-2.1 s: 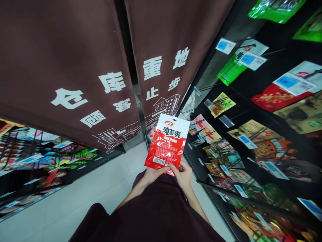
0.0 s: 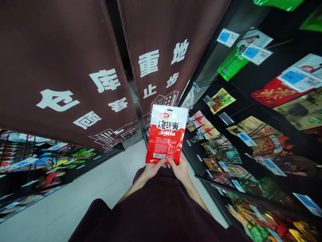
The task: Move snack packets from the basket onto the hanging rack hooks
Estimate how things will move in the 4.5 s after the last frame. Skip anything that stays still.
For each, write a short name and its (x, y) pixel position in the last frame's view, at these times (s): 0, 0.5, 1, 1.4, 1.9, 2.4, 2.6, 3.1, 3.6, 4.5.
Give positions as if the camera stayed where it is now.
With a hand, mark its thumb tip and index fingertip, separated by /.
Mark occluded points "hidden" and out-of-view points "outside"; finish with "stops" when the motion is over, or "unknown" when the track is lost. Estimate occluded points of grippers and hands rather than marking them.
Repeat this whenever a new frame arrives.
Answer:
left hand: (165, 158)/(166, 157) (163, 156)/(163, 153) (163, 156)/(164, 151) (163, 156)/(164, 152) (164, 157)/(164, 152) (165, 157)/(164, 151) (164, 157)/(164, 151) (163, 157)/(163, 151) (163, 156)/(161, 150) (160, 157)/(160, 150)
right hand: (168, 158)/(168, 163) (166, 156)/(167, 160) (167, 156)/(168, 158) (167, 156)/(168, 158) (168, 157)/(168, 160) (168, 158)/(168, 160) (167, 158)/(168, 160) (166, 159)/(165, 157) (165, 159)/(163, 156) (163, 158)/(161, 154)

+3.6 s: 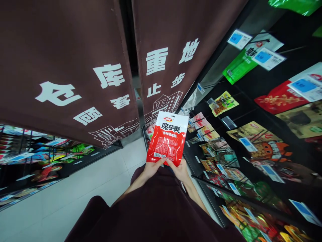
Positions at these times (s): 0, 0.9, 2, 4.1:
red and white konjac snack packet: (168, 138) (166, 137) (166, 139) (178, 152)
left hand: (165, 158)/(163, 151) (162, 158)/(162, 151) (149, 153)/(157, 148) (174, 179)/(183, 181)
right hand: (167, 160)/(165, 158) (165, 160)/(163, 155) (163, 164)/(162, 162) (188, 155)/(176, 154)

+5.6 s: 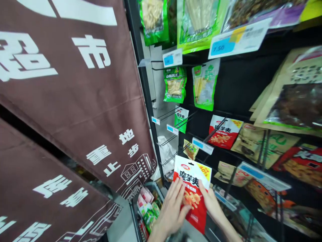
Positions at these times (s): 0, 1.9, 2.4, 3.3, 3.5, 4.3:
red and white konjac snack packet: (191, 192) (212, 143) (222, 136) (195, 159) (195, 159) hidden
right hand: (197, 181)/(191, 178) (226, 131)/(219, 135) (228, 128)/(226, 131) (166, 238)/(165, 232) outside outside

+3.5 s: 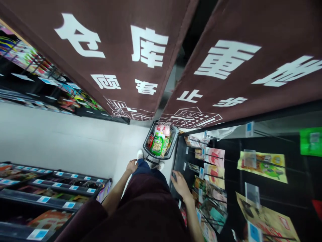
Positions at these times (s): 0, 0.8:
left hand: (137, 163)/(137, 160) (145, 167)/(146, 165)
right hand: (172, 175)/(171, 171) (163, 161)/(163, 160)

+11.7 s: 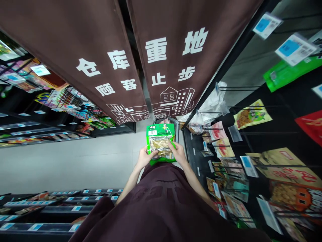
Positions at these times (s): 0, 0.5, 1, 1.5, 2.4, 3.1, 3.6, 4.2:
right hand: (169, 144)/(167, 147) (175, 145)/(174, 149) (175, 147)/(174, 150) (172, 147)/(172, 149) (170, 146)/(170, 149) (170, 146)/(170, 150) (171, 146)/(170, 149) (170, 145)/(168, 147)

